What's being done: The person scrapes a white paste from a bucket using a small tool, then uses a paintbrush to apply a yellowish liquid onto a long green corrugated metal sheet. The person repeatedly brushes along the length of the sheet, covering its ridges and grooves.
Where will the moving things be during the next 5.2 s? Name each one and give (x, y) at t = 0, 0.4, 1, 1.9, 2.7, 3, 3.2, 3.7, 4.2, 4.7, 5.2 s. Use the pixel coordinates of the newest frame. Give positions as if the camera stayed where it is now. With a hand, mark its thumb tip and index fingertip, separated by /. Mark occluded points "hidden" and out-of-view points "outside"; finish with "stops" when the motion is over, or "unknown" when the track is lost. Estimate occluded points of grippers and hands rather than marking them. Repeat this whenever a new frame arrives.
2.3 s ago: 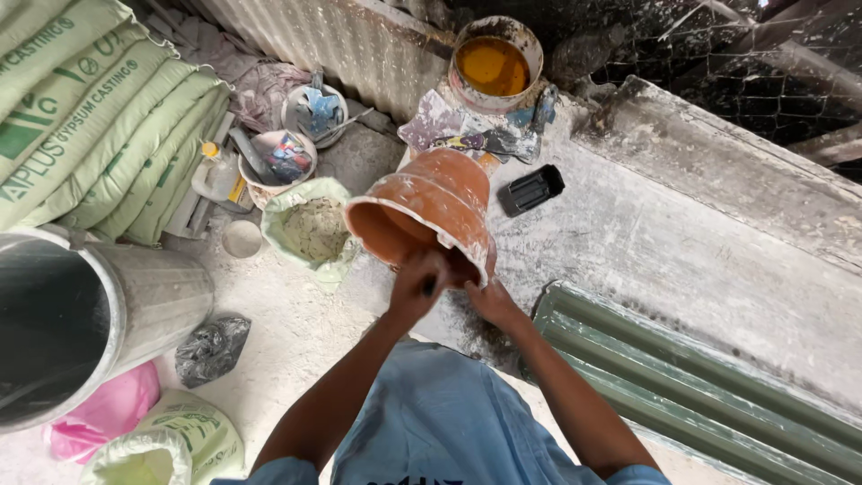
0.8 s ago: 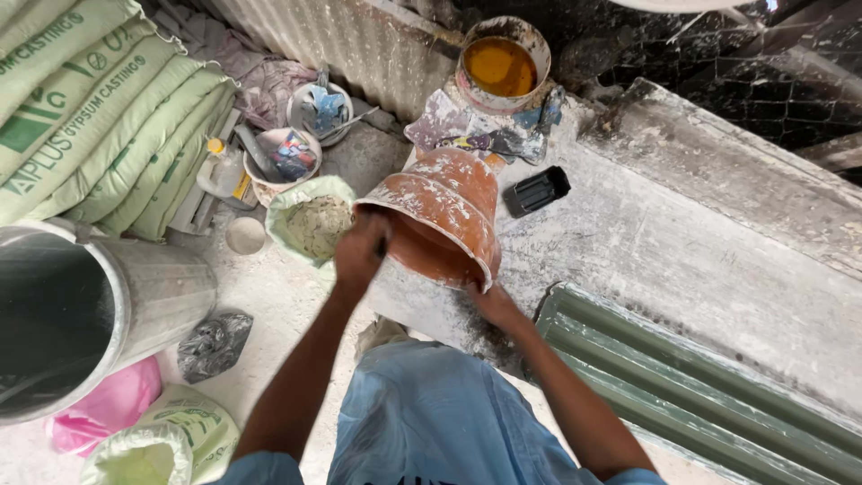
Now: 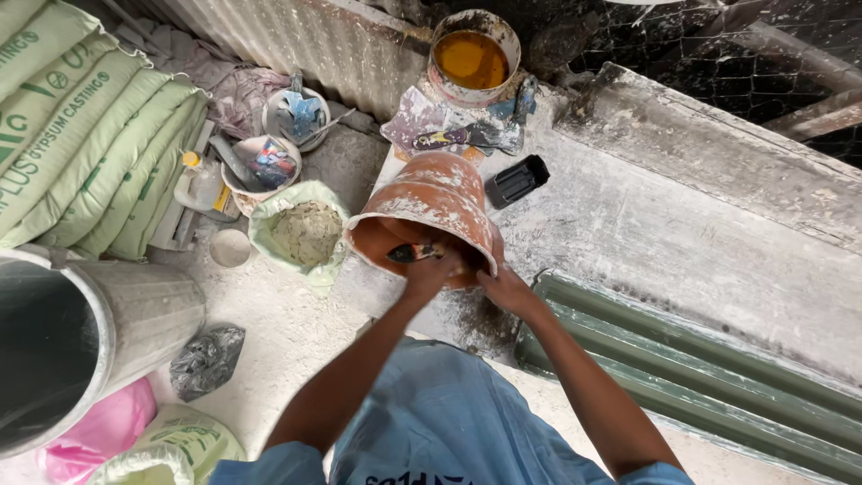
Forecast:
orange plastic bucket: (428, 218) (429, 221) (414, 211) (409, 226) (403, 219) (397, 216) (404, 209) (409, 205) (441, 219) (453, 246) (449, 262)
paintbrush with black-tipped handle: (428, 251) (437, 274) (460, 237) (437, 229) (423, 233) (424, 220) (395, 200) (385, 172) (416, 194) (453, 55) (460, 56)
left hand: (459, 246)/(453, 248) (455, 268)/(442, 245) (456, 208)/(454, 209) (449, 220)/(445, 209) (417, 224)/(434, 217) (428, 233)/(428, 225) (386, 189)/(404, 168) (367, 173)/(385, 155) (423, 200)/(425, 197) (465, 54)/(466, 68) (471, 61)/(466, 45)
right hand: (473, 274)/(494, 226) (478, 266)/(500, 230) (455, 177)/(447, 148) (409, 178)/(403, 159) (407, 162)/(409, 149) (403, 154)/(405, 144) (411, 141)/(415, 138) (443, 144)/(441, 140) (524, 219)/(505, 206) (544, 277)/(521, 268) (536, 300)/(508, 297)

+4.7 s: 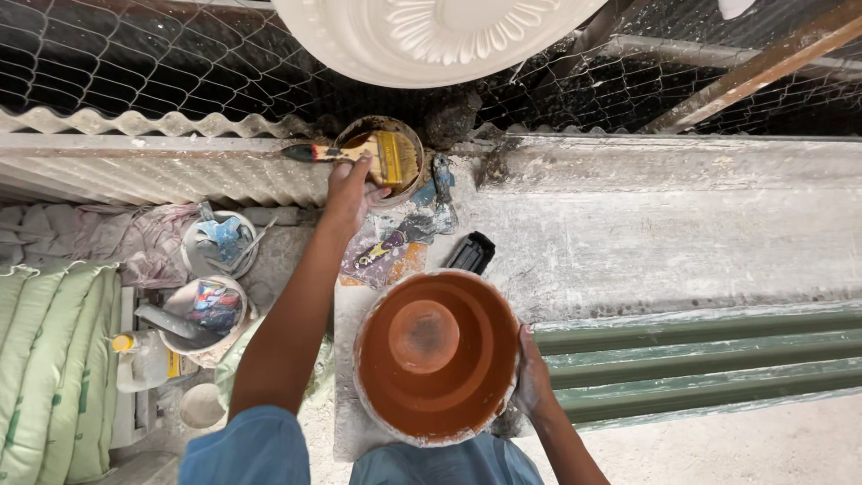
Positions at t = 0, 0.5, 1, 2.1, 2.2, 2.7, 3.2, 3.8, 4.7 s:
orange plastic bucket: (436, 356) (437, 361) (415, 363) (386, 350) (381, 347) (343, 324) (343, 324) hidden hidden
paintbrush with black-tipped handle: (356, 155) (362, 149) (369, 157) (379, 165) (377, 172) (570, 276) (854, 363) outside outside
left hand: (367, 151)/(373, 160) (374, 151)/(363, 136) (378, 161)/(374, 148) (385, 181)/(390, 175) (387, 172)/(389, 156) (615, 322)/(623, 300) outside outside outside
right hand: (526, 326)/(501, 319) (527, 346)/(500, 345) (480, 353)/(467, 353) (454, 334)/(444, 321) (462, 338)/(449, 323) (529, 439)/(509, 422) outside/(656, 471) (790, 454)/(763, 437) outside

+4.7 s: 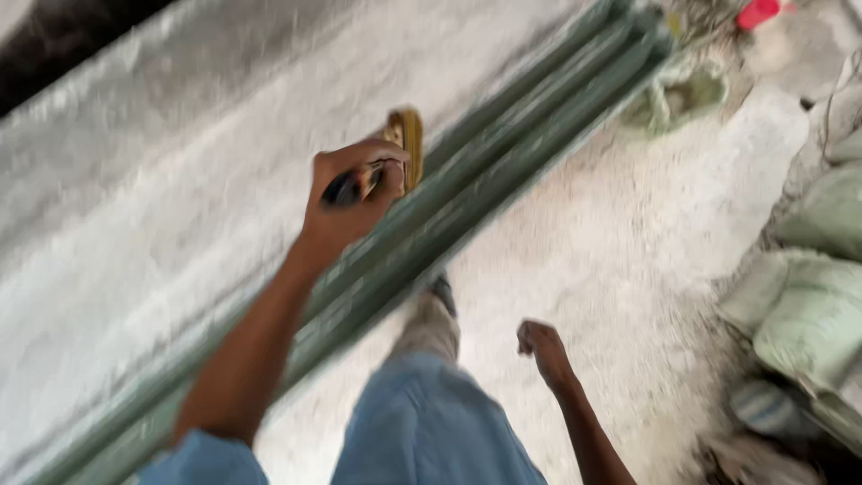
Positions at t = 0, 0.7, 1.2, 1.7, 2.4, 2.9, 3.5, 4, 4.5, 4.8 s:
paintbrush with black-tipped handle: (379, 168) (591, 8) (632, 66) (615, 85) (496, 194) (375, 280) (194, 434) outside outside outside
left hand: (385, 157)/(393, 146) (605, 7)/outside (635, 77)/(643, 45) (631, 82)/(625, 73) (506, 197)/(499, 186) (389, 286)/(383, 268) (203, 448)/(196, 423) outside outside outside
right hand: (529, 332)/(527, 346) (588, 237)/(581, 223) (644, 191)/(628, 192) (649, 207)/(633, 210) (555, 264)/(543, 261) (489, 361)/(481, 350) (334, 467)/(333, 450) outside outside outside

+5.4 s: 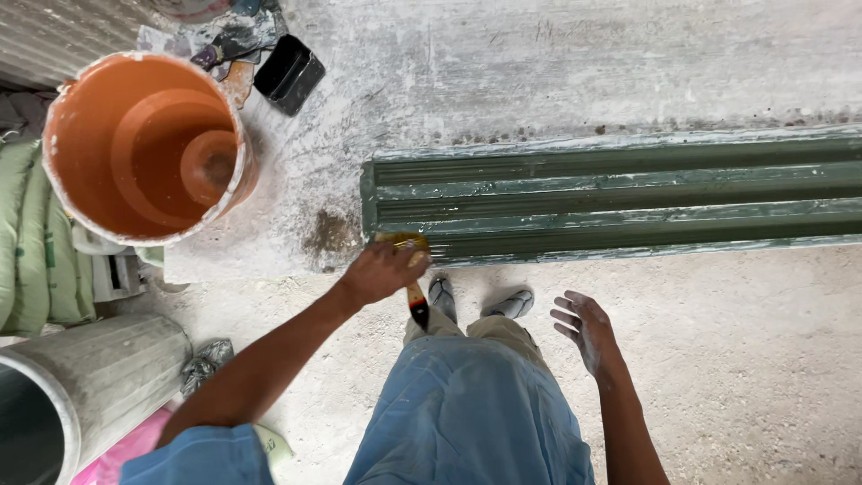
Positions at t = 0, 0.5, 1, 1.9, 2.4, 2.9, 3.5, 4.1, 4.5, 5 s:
paintbrush with black-tipped handle: (411, 276) (565, 269) (762, 248) outside outside outside outside outside outside (796, 168)
left hand: (410, 267)/(427, 255) (564, 258)/(581, 250) (756, 237)/(781, 227) outside outside outside outside outside outside (800, 186)/(774, 171)
right hand: (577, 300)/(565, 293) (616, 315)/(601, 309) (730, 334)/(713, 321) outside outside outside outside outside outside outside

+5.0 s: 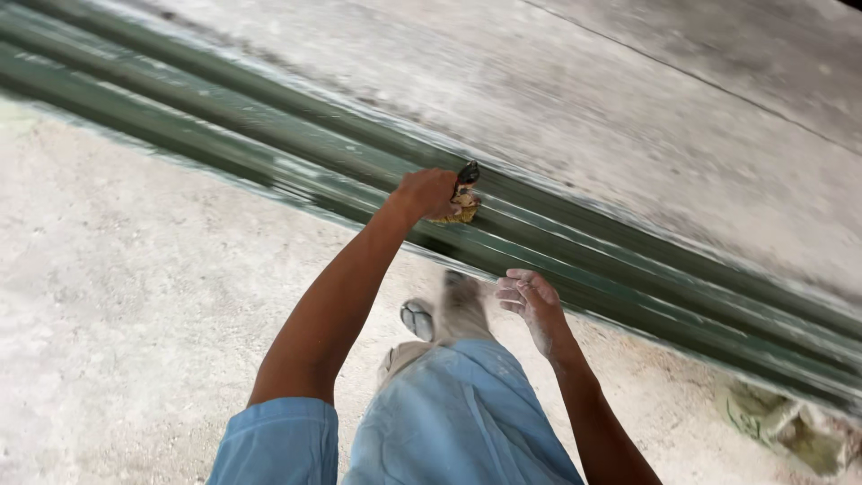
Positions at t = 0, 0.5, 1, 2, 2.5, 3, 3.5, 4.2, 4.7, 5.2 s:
paintbrush with black-tipped handle: (463, 197) (280, 135) (135, 93) (6, 52) (58, 105) (209, 163) (408, 222) (603, 301) (729, 350) (823, 376)
left hand: (458, 214)/(447, 193) (275, 152)/(264, 134) (125, 106)/(114, 88) outside/(1, 39) (68, 90)/(82, 92) (218, 155)/(226, 143) (412, 209)/(428, 203) (597, 291)/(630, 286) (709, 341)/(760, 337) (821, 367)/outside
right hand: (521, 282)/(509, 276) (355, 210)/(348, 211) (238, 173)/(239, 176) (182, 175)/(190, 170) (189, 200)/(196, 195) (232, 261)/(242, 257) (383, 383)/(391, 368) (578, 447)/(576, 431) (683, 440)/(673, 425) (739, 481)/(725, 465)

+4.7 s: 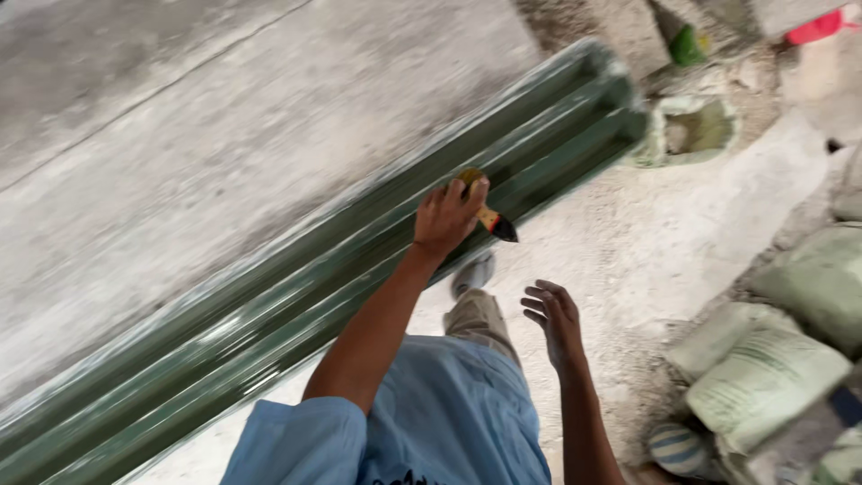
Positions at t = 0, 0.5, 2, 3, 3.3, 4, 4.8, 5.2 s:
paintbrush with black-tipped handle: (485, 209) (580, 135) (552, 79) (274, 255) (193, 296) outside outside outside
left hand: (474, 211)/(484, 181) (576, 126)/(596, 100) (563, 81)/(555, 69) (279, 271)/(277, 249) (198, 313)/(196, 290) outside outside outside
right hand: (546, 294)/(537, 283) (618, 271)/(607, 263) (610, 278)/(597, 271) (406, 371)/(401, 356) (342, 418)/(339, 399) outside outside outside

